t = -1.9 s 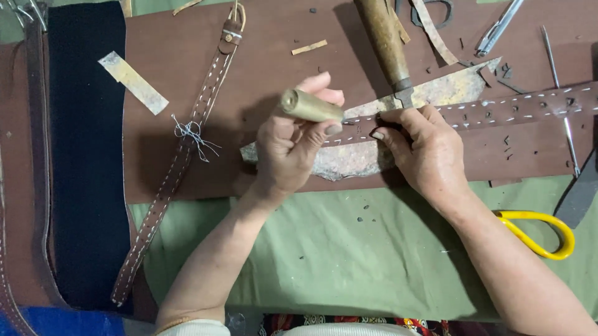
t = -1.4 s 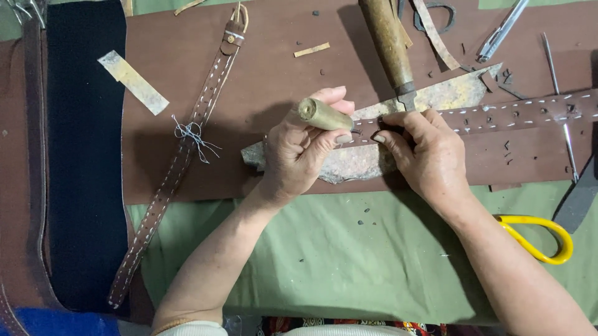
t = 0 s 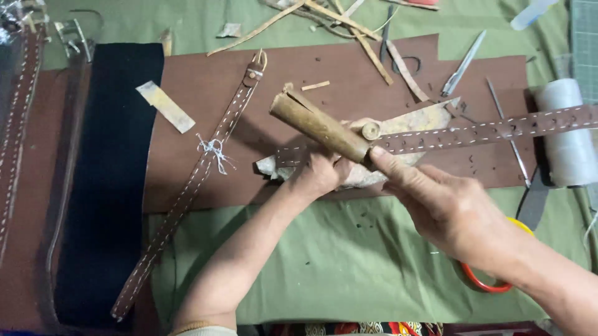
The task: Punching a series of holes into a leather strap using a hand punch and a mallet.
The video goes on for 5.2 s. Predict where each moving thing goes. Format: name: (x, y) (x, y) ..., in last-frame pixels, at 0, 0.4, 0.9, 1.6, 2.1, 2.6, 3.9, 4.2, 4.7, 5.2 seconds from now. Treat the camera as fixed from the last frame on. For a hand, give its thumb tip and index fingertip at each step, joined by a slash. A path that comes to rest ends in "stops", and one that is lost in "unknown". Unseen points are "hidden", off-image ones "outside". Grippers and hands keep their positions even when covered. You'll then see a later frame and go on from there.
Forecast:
awl with pale wooden handle: (370, 133) (353, 133) (247, 84) (331, 122) (335, 123) (357, 129) (313, 120) (302, 106) (326, 122) (336, 126)
metal file with thick wooden handle (mallet): (338, 138) (384, 87) (380, 89) (380, 88) (382, 87) (382, 81) (372, 92) (374, 90) stops
left hand: (357, 151)/(369, 135) (369, 144)/(366, 119) (285, 86)/(275, 82) (350, 134)/(339, 107) (353, 133)/(346, 109) (368, 138)/(368, 113) (325, 124)/(322, 114) (315, 118)/(313, 94) (338, 132)/(339, 113) (348, 137)/(349, 125)
right hand: (403, 173)/(388, 148) (376, 139)/(376, 121) (372, 143)/(372, 132) (370, 140)/(374, 128) (371, 140)/(375, 128) (403, 135)/(405, 105) (369, 145)/(369, 137) (371, 142)/(370, 133) stops

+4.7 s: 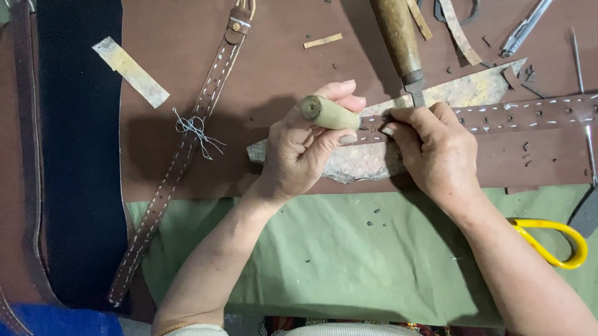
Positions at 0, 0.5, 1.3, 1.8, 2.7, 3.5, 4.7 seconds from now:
awl with pale wooden handle: (333, 114) (346, 121) (380, 139) (352, 137) (280, 96) (301, 92) (294, 87)
metal file with thick wooden handle (mallet): (406, 54) (409, 54) (381, 72) (409, 55) (408, 57) hidden (421, 55)
left hand: (349, 130)/(351, 101) (362, 135)/(364, 119) (373, 155)/(391, 121) (373, 150)/(371, 118) (307, 102)/(290, 79) (328, 113)/(303, 101) (317, 101)/(313, 77)
right hand: (394, 126)/(394, 114) (393, 125)/(395, 114) (480, 191)/(456, 114) (409, 127)/(405, 106) (397, 128)/(398, 116) (413, 133)/(417, 121) (401, 130)/(407, 118)

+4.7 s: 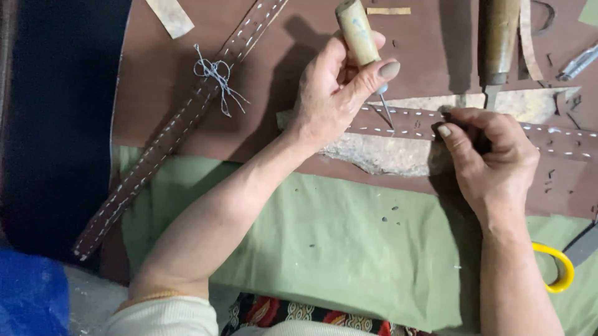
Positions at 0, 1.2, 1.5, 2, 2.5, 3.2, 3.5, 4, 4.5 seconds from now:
awl with pale wooden handle: (363, 47) (366, 58) (377, 63) (383, 63) (416, 87) (429, 85) (441, 103) (440, 102) (422, 107)
metal file with thick wooden handle (mallet): (497, 49) (496, 59) (498, 66) (498, 68) (501, 35) (595, 31) (505, 49) hidden hidden
left hand: (390, 69)/(382, 41) (382, 78)/(383, 55) (385, 82)/(384, 75) (392, 85)/(399, 70) (417, 114)/(438, 68) (418, 113)/(434, 56) (427, 127)/(432, 90) (419, 121)/(441, 82) (424, 130)/(414, 108)
right hand: (446, 125)/(456, 113) (454, 121)/(458, 114) (454, 121)/(463, 114) (455, 122)/(464, 113) (457, 123)/(458, 109) (557, 197)/outside (591, 248)/(572, 133) (511, 200)/(530, 146) (465, 123)/(450, 106)

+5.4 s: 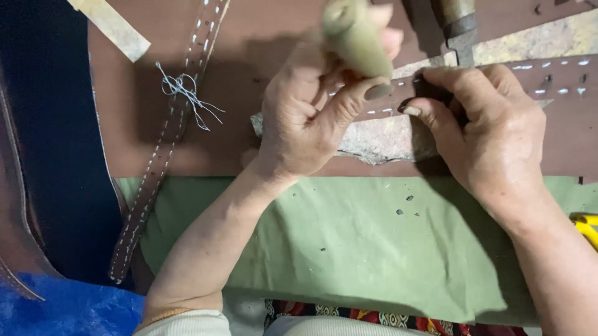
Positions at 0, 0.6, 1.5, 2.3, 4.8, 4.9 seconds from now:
awl with pale wooden handle: (361, 45) (360, 47) (349, 61) (355, 61) (424, 103) (436, 101)
metal file with thick wooden handle (mallet): (459, 21) (457, 8) (455, 3) (456, 3) (428, 43) outside
left hand: (377, 83)/(362, 31) (380, 89)/(362, 13) (385, 101)/(346, 42) (389, 104)/(352, 44) (434, 138)/(432, 102) (437, 137)/(428, 102)
right hand: (412, 103)/(431, 71) (412, 105)/(429, 72) (412, 105)/(430, 75) (411, 104)/(428, 74) (566, 159)/(542, 107) (596, 139)/outside

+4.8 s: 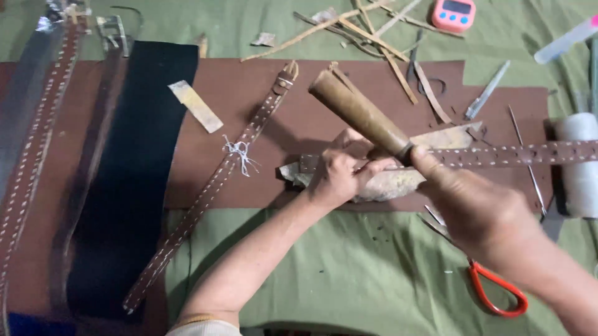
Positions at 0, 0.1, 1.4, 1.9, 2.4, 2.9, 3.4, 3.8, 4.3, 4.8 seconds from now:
awl with pale wooden handle: (377, 152) (382, 151) (325, 113) (341, 126) (350, 132) (375, 134) (386, 144) (381, 147) (375, 158) (340, 141)
metal file with thick wooden handle (mallet): (376, 128) (391, 102) (381, 106) (382, 107) (383, 107) (385, 90) (399, 87) (411, 85) (379, 110) (383, 110)
left hand: (383, 166)/(381, 153) (385, 167)/(379, 153) (340, 128)/(327, 100) (353, 141)/(352, 124) (361, 148)/(360, 124) (378, 150)/(374, 123) (381, 158)/(381, 137) (383, 163)/(384, 130) (378, 158)/(387, 132) (368, 158)/(345, 141)
right hand: (438, 174)/(423, 153) (443, 163)/(439, 141) (380, 157)/(378, 142) (383, 155)/(377, 142) (384, 155)/(378, 143) (406, 144)/(410, 113) (485, 222)/(474, 204) (429, 147)/(428, 113) (384, 165)/(380, 155) (377, 161)/(378, 147)

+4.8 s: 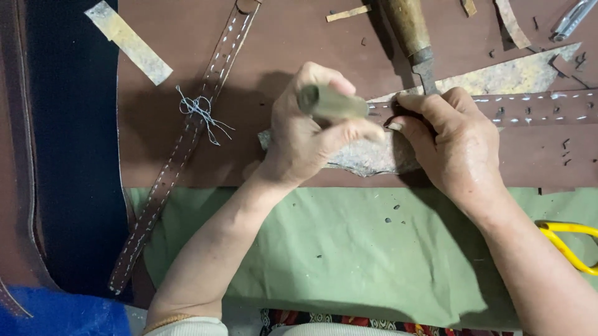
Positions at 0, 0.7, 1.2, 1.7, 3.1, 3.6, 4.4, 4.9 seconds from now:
awl with pale wooden handle: (336, 104) (339, 77) (349, 87) (384, 90) (347, 106) (301, 76) (340, 109) (341, 107)
metal file with thick wooden handle (mallet): (415, 35) (417, 38) (416, 40) (419, 22) (414, 35) (419, 32) (421, 38) (422, 39)
left hand: (382, 131)/(345, 104) (355, 103)/(352, 50) (366, 112)/(370, 65) (392, 124)/(398, 71) (391, 128)/(346, 97) (345, 96)/(319, 43) (380, 123)/(368, 121) (380, 126)/(374, 84)
right hand: (398, 121)/(401, 98) (397, 121)/(402, 97) (396, 121)/(402, 97) (427, 119)/(439, 79) (408, 120)/(406, 103) (403, 119)/(408, 102) stops

